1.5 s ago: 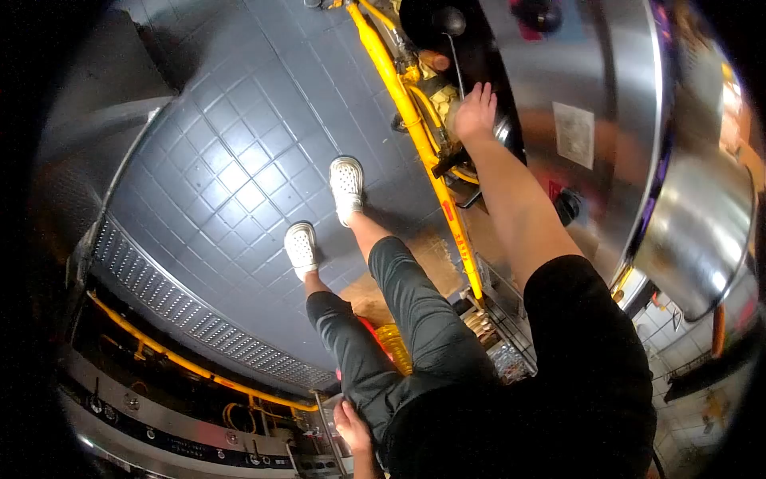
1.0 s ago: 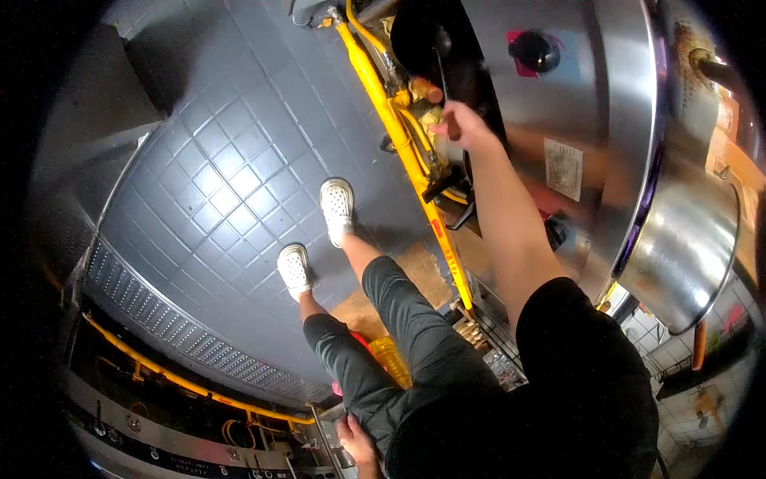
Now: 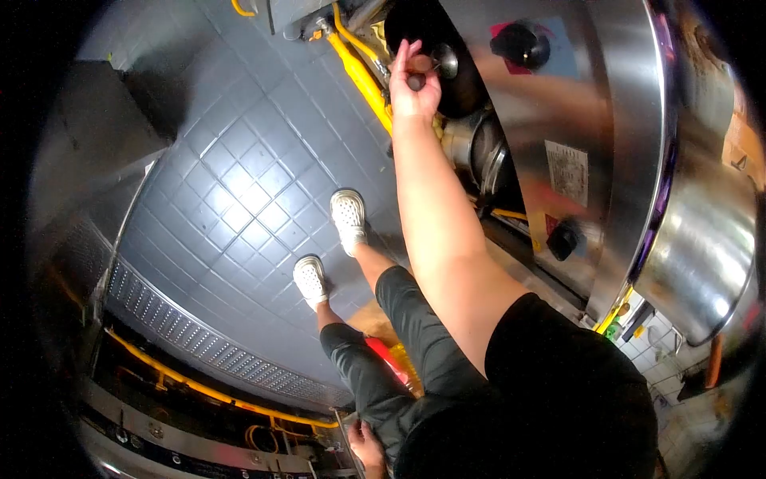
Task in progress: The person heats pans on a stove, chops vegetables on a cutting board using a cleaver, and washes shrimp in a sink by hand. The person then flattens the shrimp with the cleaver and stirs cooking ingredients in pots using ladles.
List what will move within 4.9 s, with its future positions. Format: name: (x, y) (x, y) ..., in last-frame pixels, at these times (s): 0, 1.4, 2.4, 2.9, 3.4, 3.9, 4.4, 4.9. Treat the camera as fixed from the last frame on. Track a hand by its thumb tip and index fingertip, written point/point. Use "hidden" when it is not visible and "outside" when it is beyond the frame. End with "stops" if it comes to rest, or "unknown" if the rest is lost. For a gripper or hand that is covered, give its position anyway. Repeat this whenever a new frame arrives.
black wok with wooden handle: (425, 42) (219, 344) (509, 345) (509, 397) (478, 452) (465, 459) (477, 460) (486, 454)
long metal ladle: (438, 67) (284, 472) (564, 429) (545, 465) outside outside outside outside
small steel saucepan with red handle: hidden hidden hidden (703, 54) (680, 38) (678, 35) (671, 26) hidden
left hand: (364, 424)/(360, 422) (333, 466)/(324, 455) unknown
right hand: (427, 61)/(423, 52) outside (502, 478)/(501, 478) outside outside outside outside outside

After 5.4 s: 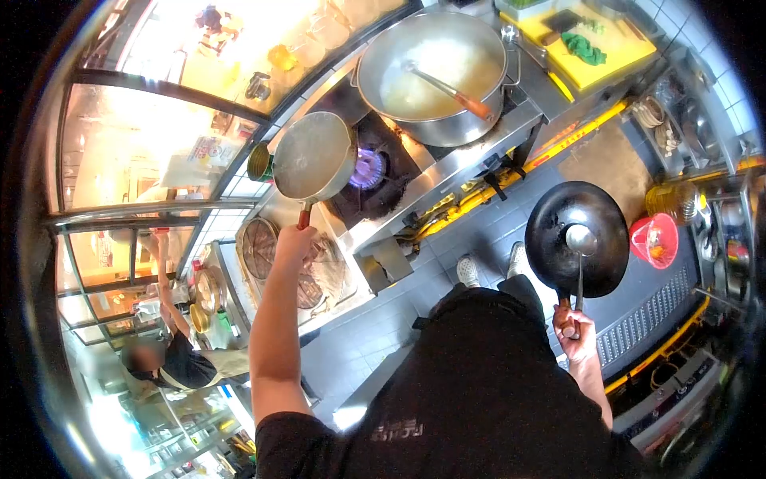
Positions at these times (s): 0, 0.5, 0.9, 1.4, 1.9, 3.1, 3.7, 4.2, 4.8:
black wok with wooden handle: (577, 239) (583, 225) (606, 230) (619, 236) (621, 239) (508, 240) (372, 237) (342, 167) (336, 163)
long metal ladle: (580, 260) (596, 243) (624, 240) (644, 238) (653, 233) (527, 256) (392, 249) (354, 178) (351, 180)
small steel saucepan with red handle: (315, 158) (342, 93) (398, 64) (413, 61) (410, 43) (205, 181) (267, 329) (265, 318) (258, 318)
left hand: (314, 231)/(312, 237) (314, 182)/(305, 186) (344, 134)/(333, 135) (347, 97)/(337, 93) (352, 45)/(344, 36) (212, 238)/(208, 254) (294, 339)/(293, 344) (289, 322)/(289, 325) (297, 308)/(278, 316)
right hand: (572, 310)/(565, 306) (583, 296)/(573, 291) (604, 295)/(596, 290) (618, 295)/(607, 292) (623, 297)/(614, 292) (575, 332)/(552, 331) (431, 327)/(426, 324) (352, 221)/(352, 226) (351, 199)/(354, 216)

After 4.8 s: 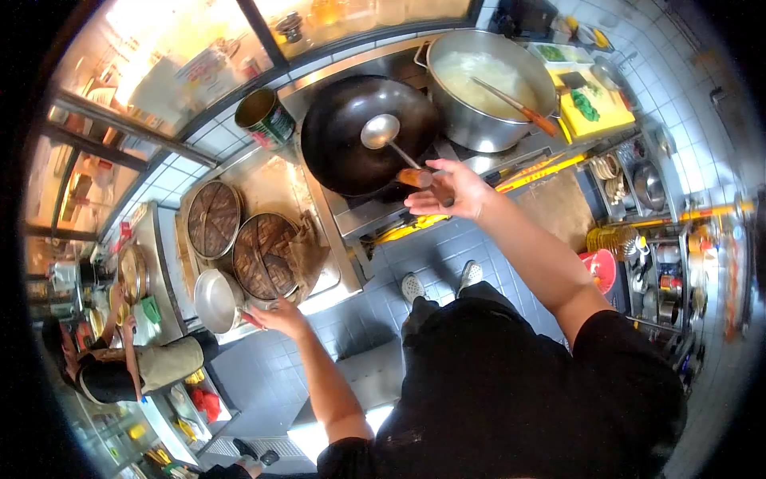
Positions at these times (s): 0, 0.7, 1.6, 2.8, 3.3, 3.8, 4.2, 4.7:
long metal ladle: (397, 150) (392, 124) (375, 167) (389, 150) stops
white bowl of brown oil: hidden hidden (587, 34) (587, 34) (587, 34) (579, 35) (585, 32) (614, 67)
left hand: (275, 294)/(249, 303) (416, 241)/(410, 221) (321, 228)/(312, 229) (517, 233)/(509, 239) (563, 238)/(558, 245) (586, 239)/(583, 246) (593, 241)/(590, 247) (590, 239)/(584, 243)
right hand: (430, 162)/(417, 183) (447, 247)/(451, 181) (557, 295)/(556, 298) (645, 110)/(641, 110) (602, 42)/(601, 47) (584, 42)/(584, 45) (588, 39)/(589, 41) (618, 66)/(616, 68)

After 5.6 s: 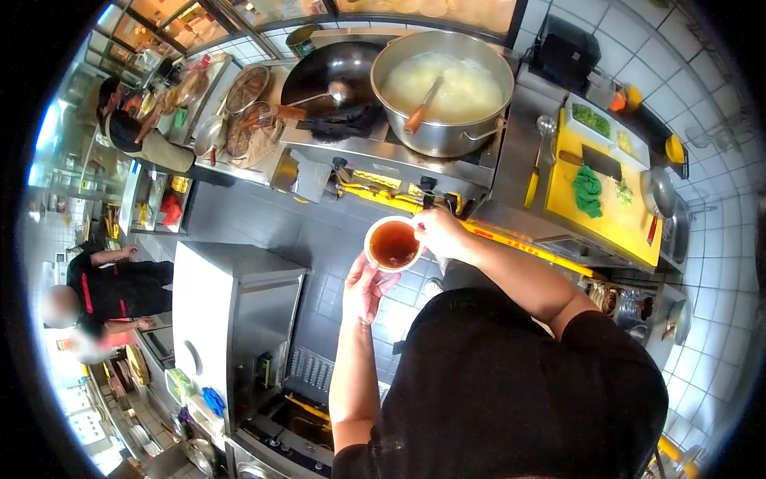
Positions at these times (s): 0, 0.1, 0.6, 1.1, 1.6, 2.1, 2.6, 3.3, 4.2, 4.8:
white bowl of brown oil: (393, 244) (378, 241) (304, 195) (247, 135) (276, 75) (290, 69) (277, 76) (275, 68) (276, 64) outside
left hand: (374, 262)/(375, 250) (361, 259)/(361, 246) (293, 213)/(294, 202) (233, 149)/(239, 145) (262, 85)/(265, 82) (279, 71)/(284, 72) (267, 76)/(272, 75) (265, 70)/(266, 64) (268, 69)/(265, 61) (337, 1)/(350, 8)
right hand: (416, 231)/(416, 233) (399, 226)/(399, 230) (331, 189)/(332, 177) (422, 195)/(426, 191) (474, 272)/(476, 272) (440, 327)/(439, 329) (441, 319)/(441, 320) (439, 322)/(439, 324) (451, 328)/(451, 328) (484, 375)/(484, 373)

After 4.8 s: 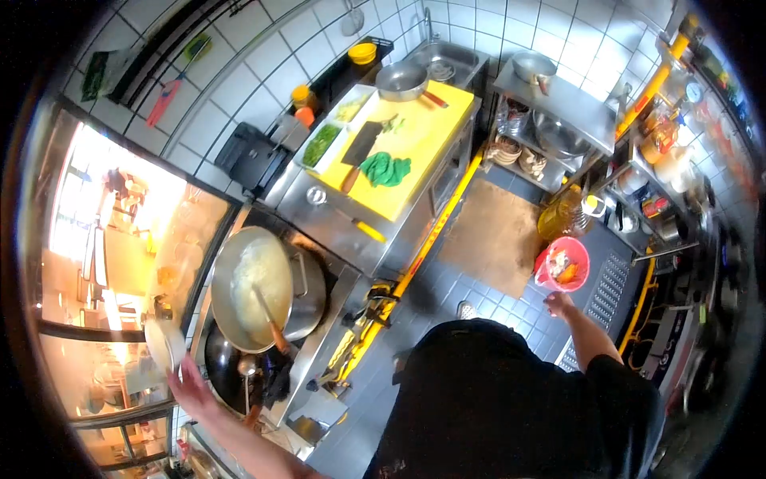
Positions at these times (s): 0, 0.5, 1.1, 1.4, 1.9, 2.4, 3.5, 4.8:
white bowl of brown oil: (165, 344) (331, 103) (334, 79) (340, 75) stops
cleaver with wooden handle: (361, 144) (361, 144) (361, 144) (361, 144) (361, 144) (361, 144) (352, 150) (393, 170)
left hand: (168, 370)/(175, 359) (318, 115)/(323, 117) (330, 82)/(329, 88) (335, 68)/(331, 70) (498, 187)/(493, 187) (471, 189)/(466, 190) (354, 172)/(349, 167) (415, 183)/(407, 183)
right hand: (544, 303)/(543, 302) (569, 292)/(567, 290) (569, 258)/(569, 262) (579, 249)/(577, 242) (563, 227)/(567, 233) (580, 216)/(580, 212) (420, 112)/(412, 106) (387, 119)/(382, 117)

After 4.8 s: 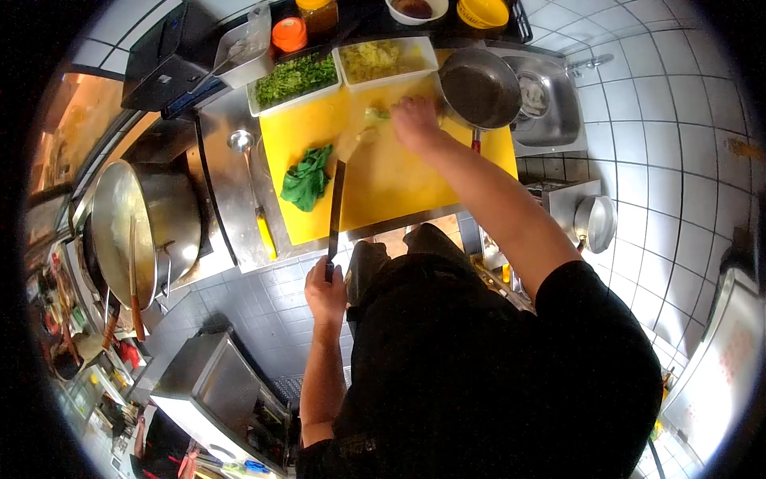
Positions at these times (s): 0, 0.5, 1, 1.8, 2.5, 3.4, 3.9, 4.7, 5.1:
cleaver with wooden handle: (336, 210) (336, 197) (362, 191) (372, 182) (347, 193) (350, 199) (346, 199) (357, 197) (346, 202)
short green onion piece: (378, 114) (381, 169) (377, 165) (371, 162) (366, 152) stops
bunch of green onion stalks: (410, 132) (410, 132) (410, 132) (410, 132) (416, 111) (394, 105) (536, 35) (517, 18) (517, 18)
left hand: (337, 268)/(329, 258) (335, 258)/(323, 231) (338, 258)/(349, 221) (356, 236)/(363, 198) (355, 252)/(334, 223) (354, 257)/(335, 226) (356, 260)/(335, 230) (370, 253)/(350, 225) (357, 262)/(338, 233)
right hand: (402, 124)/(400, 113) (385, 180)/(390, 169) (390, 184)/(386, 176) (389, 182)/(387, 176) (422, 139)/(418, 119) (405, 116)/(401, 105) (528, 47)/(542, 32) (462, 54)/(458, 44) (383, 110)/(379, 109)

